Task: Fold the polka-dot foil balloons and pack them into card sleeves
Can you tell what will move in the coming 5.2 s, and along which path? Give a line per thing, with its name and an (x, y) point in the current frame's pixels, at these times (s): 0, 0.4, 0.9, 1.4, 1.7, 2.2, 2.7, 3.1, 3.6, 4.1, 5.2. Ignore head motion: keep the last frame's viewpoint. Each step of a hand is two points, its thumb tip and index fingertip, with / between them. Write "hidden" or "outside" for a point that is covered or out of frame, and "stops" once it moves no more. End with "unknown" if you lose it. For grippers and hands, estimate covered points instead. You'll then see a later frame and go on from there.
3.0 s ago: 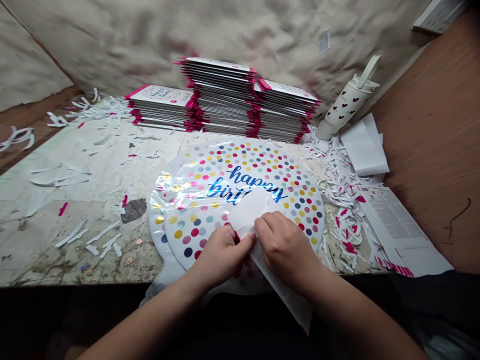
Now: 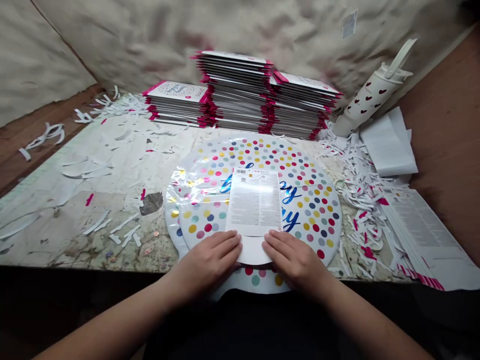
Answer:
white and pink card sleeve: (254, 212) (257, 202) (256, 200) (265, 207) (271, 212) (300, 190) (145, 81) (174, 88) stops
polka-dot foil balloon: (259, 208) (259, 208) (259, 208) (259, 208) (259, 208) (259, 208) (259, 208) (259, 208) (262, 202) (262, 198) (258, 201)
left hand: (237, 259)/(246, 250) (249, 226)/(239, 215) (251, 227)/(253, 242) (246, 221)/(250, 227) (247, 221)/(249, 230) (247, 221)/(257, 185) (149, 90)/(158, 84) (218, 126)/(221, 123) (255, 271)/(250, 272) (217, 245)/(228, 235) (198, 249)/(222, 235)
right hand: (276, 257)/(261, 248) (270, 231)/(265, 221) (261, 242)/(252, 226) (262, 256)/(257, 230) (267, 241)/(254, 238) (319, 208)/(318, 192) (304, 196)/(301, 183) (298, 270)/(282, 253) (301, 283)/(286, 260) (287, 248)/(273, 245) (328, 237)/(318, 215)

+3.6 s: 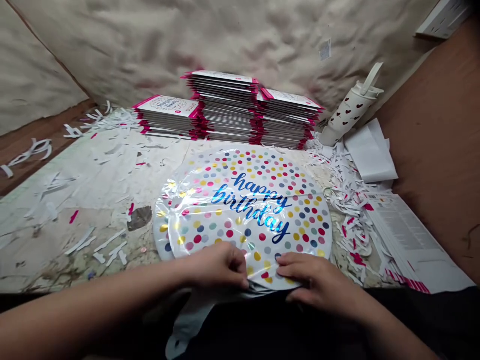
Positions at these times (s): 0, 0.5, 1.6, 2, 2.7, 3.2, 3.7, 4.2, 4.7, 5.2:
polka-dot foil balloon: (249, 215) (249, 210) (247, 215) (251, 185) (242, 181) (239, 180) (213, 177) (208, 175) (250, 139) (239, 239)
left hand: (246, 286)/(240, 287) (205, 260)/(218, 249) (188, 265)/(213, 249) (189, 189)/(193, 196) (214, 227)/(216, 202) (265, 227)/(251, 197) (243, 249)/(242, 237) (180, 209)/(177, 213) (190, 202)/(194, 197) (221, 166)/(215, 168)
right hand: (292, 296)/(277, 273) (277, 260)/(263, 257) (319, 246)/(309, 224) (320, 189)/(317, 197) (271, 214)/(276, 193) (301, 188)/(312, 175) (192, 224)/(171, 200) (192, 203)/(193, 202) (279, 207)/(265, 199) (267, 276)/(255, 272)

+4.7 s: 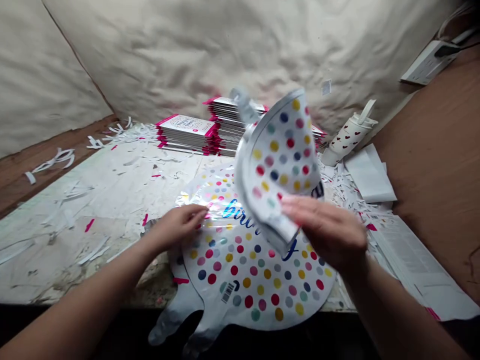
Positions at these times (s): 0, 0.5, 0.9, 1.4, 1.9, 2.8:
polka-dot foil balloon: (277, 165) (251, 253) (254, 252) (251, 230) (252, 232) (262, 274)
left hand: (206, 214)/(208, 210) (235, 182)/(228, 182) (254, 206)/(258, 196) (243, 219)/(249, 206) (269, 287)/(263, 246) (245, 284)/(266, 263)
right hand: (299, 224)/(288, 215) (280, 293)/(267, 288) (288, 284)/(276, 281) (297, 233)/(301, 248) (289, 232)/(289, 222) (286, 279)/(269, 270)

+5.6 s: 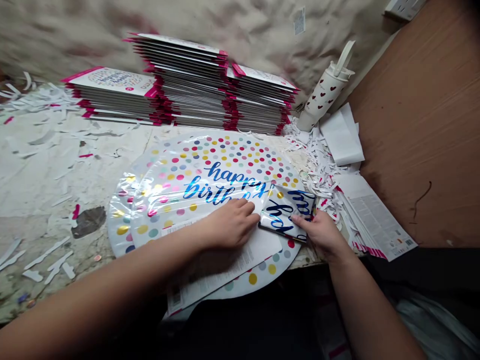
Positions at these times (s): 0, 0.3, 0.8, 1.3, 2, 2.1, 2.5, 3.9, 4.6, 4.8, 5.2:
polka-dot foil balloon: (287, 213) (284, 223) (279, 226) (268, 232) hidden hidden hidden hidden hidden hidden hidden
white and pink card sleeve: (221, 262) (218, 259) (214, 261) (219, 263) (241, 228) (262, 202) (253, 198) (241, 256) (255, 256) (239, 229) (225, 226)
left hand: (246, 233)/(250, 229) (249, 230)/(251, 228) (250, 235)/(249, 233) (253, 231)/(253, 231) (242, 207)/(245, 207) (236, 203)/(242, 198) (228, 221)/(218, 181) (224, 238)/(220, 267) (237, 242)/(234, 274) (238, 242)/(242, 259) (196, 256)/(215, 247)
right hand: (290, 216)/(288, 209) (286, 229)/(285, 219) (281, 236)/(274, 225) (259, 217)/(266, 219) (279, 211)/(281, 177) (276, 222)/(271, 189) (257, 224)/(259, 200) (308, 206)/(301, 204) (308, 208)/(300, 204) (270, 244)/(264, 207) (252, 255)/(235, 245)

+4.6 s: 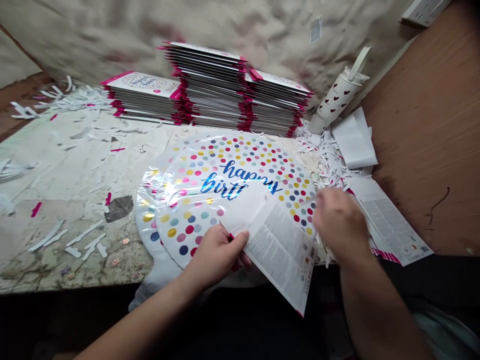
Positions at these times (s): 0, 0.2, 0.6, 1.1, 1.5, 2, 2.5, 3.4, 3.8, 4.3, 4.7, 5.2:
white and pink card sleeve: (274, 243) (259, 218) (247, 215) (244, 206) (256, 198) (252, 205) (255, 210) (79, 70) (130, 74) (137, 80) stops
left hand: (253, 233)/(250, 262) (256, 232)/(258, 249) (215, 243)/(232, 237) (234, 239)/(227, 237) (233, 242)/(230, 246) (233, 223)/(234, 224) (233, 220)/(233, 232) (54, 89)/(56, 59) (161, 81)/(157, 59) (235, 275)/(244, 276) (239, 254)/(233, 262) (166, 216)/(171, 160)
right hand: (321, 205)/(313, 202) (284, 236)/(279, 201) (267, 246)/(251, 236) (262, 238)/(261, 236) (258, 237)/(245, 222) (259, 246)/(246, 234) (251, 238)/(238, 235) (298, 169)/(294, 150) (274, 256)/(261, 236) (286, 253)/(265, 241) (274, 288)/(259, 254) (282, 247)/(262, 238)

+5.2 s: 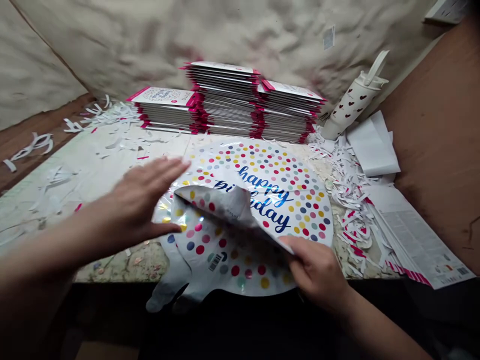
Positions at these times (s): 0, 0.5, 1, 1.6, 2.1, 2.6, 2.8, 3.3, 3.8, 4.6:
polka-dot foil balloon: (251, 200) (250, 208) (249, 176) (243, 176) (241, 174) (215, 171) (216, 174) (222, 152) (232, 231) (237, 212)
left hand: (183, 221)/(189, 169) (184, 235)/(201, 232) (199, 173)/(197, 161) (221, 216)/(222, 194) (265, 218)/(249, 189) (239, 236)/(242, 224) (184, 207)/(193, 204) (202, 219)/(199, 195) (144, 157)/(142, 143) (216, 206)/(223, 188)
right hand: (292, 258)/(273, 247) (326, 233)/(313, 215) (305, 169)/(309, 176) (275, 206)/(282, 187) (307, 175)/(321, 163) (203, 208)/(182, 187) (209, 205)/(198, 190) (239, 153)/(233, 150) (263, 250)/(250, 248) (282, 219)/(276, 219)

